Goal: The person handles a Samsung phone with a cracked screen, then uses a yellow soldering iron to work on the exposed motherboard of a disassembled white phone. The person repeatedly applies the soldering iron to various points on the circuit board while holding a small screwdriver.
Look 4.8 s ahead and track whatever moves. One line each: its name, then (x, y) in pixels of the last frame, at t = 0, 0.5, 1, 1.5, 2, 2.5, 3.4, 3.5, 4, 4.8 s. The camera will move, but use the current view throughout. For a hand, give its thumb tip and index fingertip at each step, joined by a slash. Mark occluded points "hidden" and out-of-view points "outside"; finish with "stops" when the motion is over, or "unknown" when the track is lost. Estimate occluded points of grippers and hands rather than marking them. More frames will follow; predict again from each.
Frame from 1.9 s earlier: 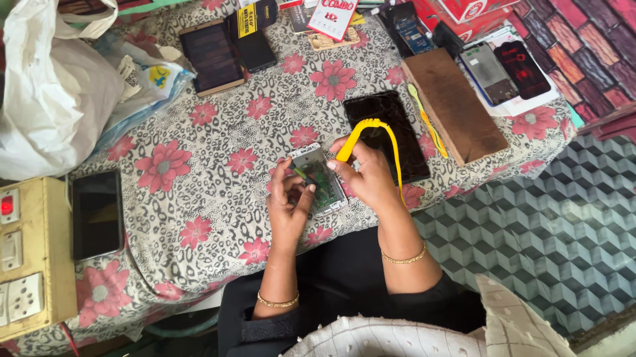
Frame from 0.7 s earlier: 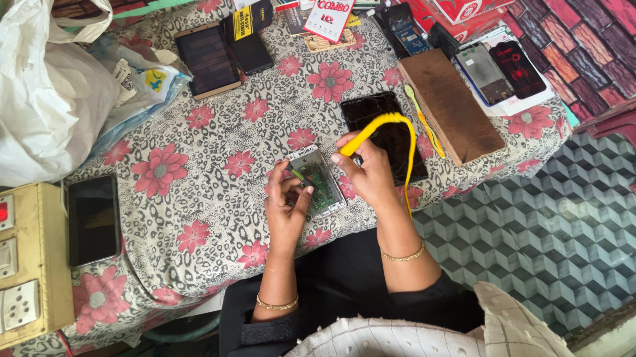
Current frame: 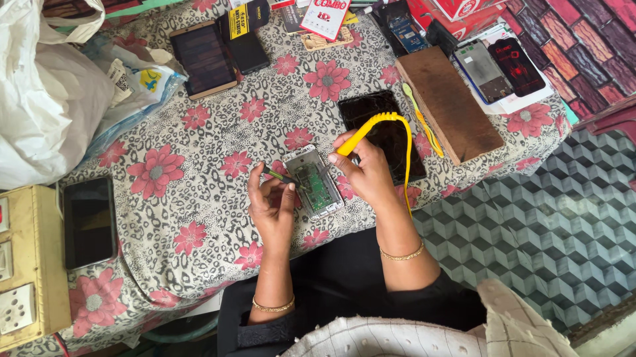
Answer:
yellow soldering iron: (350, 144) (346, 151) (341, 151) stops
right hand: (329, 157)/(337, 146) (326, 168)/(332, 157) (320, 170)/(325, 157) stops

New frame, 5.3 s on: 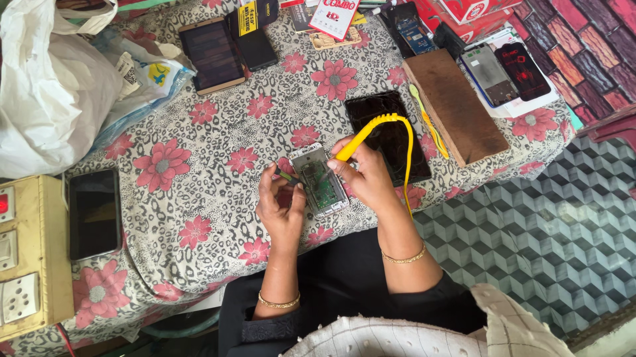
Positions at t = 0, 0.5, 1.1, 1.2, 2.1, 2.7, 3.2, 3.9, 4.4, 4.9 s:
yellow soldering iron: (349, 149) (345, 151) (345, 148) (345, 148) (346, 148) (351, 147) (346, 148) (345, 149) (348, 146) (364, 140)
right hand: (329, 163)/(336, 151) (326, 166)/(332, 155) (325, 163)/(332, 151) (325, 163)/(332, 151) (326, 160)/(334, 149) (330, 158)/(338, 148) (325, 158)/(332, 148) (323, 161)/(330, 151) (326, 156)/(332, 149) (342, 146)/(349, 140)

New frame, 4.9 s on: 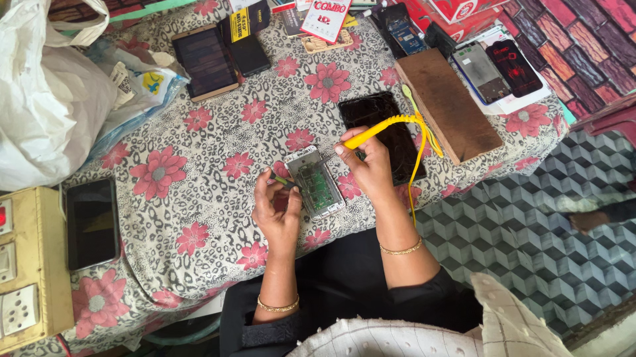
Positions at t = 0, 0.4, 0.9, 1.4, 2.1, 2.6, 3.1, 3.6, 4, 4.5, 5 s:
yellow soldering iron: (358, 140) (367, 136) (357, 139) (348, 144) (361, 138) (360, 139) (361, 137) (358, 139) (356, 143) (350, 158) (352, 155)
small green screwdriver: (281, 179) (281, 180) (282, 181) (282, 181) (282, 181) (282, 181) (281, 180) (283, 184) (288, 190) (280, 189) (279, 189)
left hand: (295, 190)/(268, 170) (295, 191)/(268, 170) (295, 190)/(268, 170) (295, 191)/(268, 170) (296, 190)/(269, 171) (296, 190)/(269, 171) (294, 191)/(269, 171) (295, 192)/(270, 174) (299, 196)/(276, 184) (294, 194)/(262, 182) (293, 195)/(261, 185)
right hand: (336, 147)/(342, 140) (345, 143)/(351, 136) (334, 147)/(342, 140) (326, 153)/(332, 145) (339, 145)/(346, 137) (338, 145)/(345, 137) (339, 144)/(347, 137) (336, 148)/(344, 141) (334, 151)/(341, 144) (331, 166)/(336, 157) (334, 164)/(338, 154)

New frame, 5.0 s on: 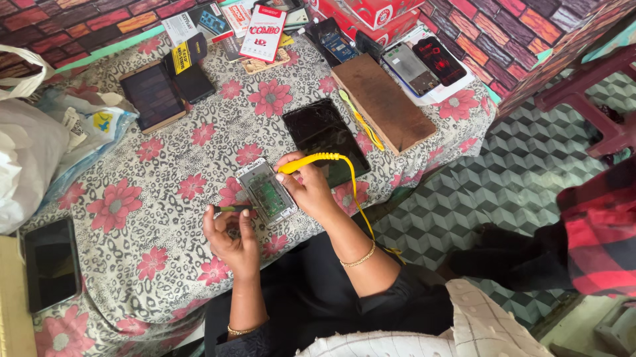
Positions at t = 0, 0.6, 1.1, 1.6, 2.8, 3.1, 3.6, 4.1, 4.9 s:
yellow soldering iron: (293, 166) (308, 160) (298, 163) (299, 162) (297, 163) (296, 164) (295, 165) (296, 165) (304, 163)
right hand: (278, 176)/(280, 166) (293, 168)/(296, 156) (284, 174)/(289, 162) (285, 172)/(289, 162) (284, 172)/(288, 162) (283, 173)/(287, 162) (282, 175)/(287, 163) (285, 177)/(288, 166) (292, 174)/(294, 162)

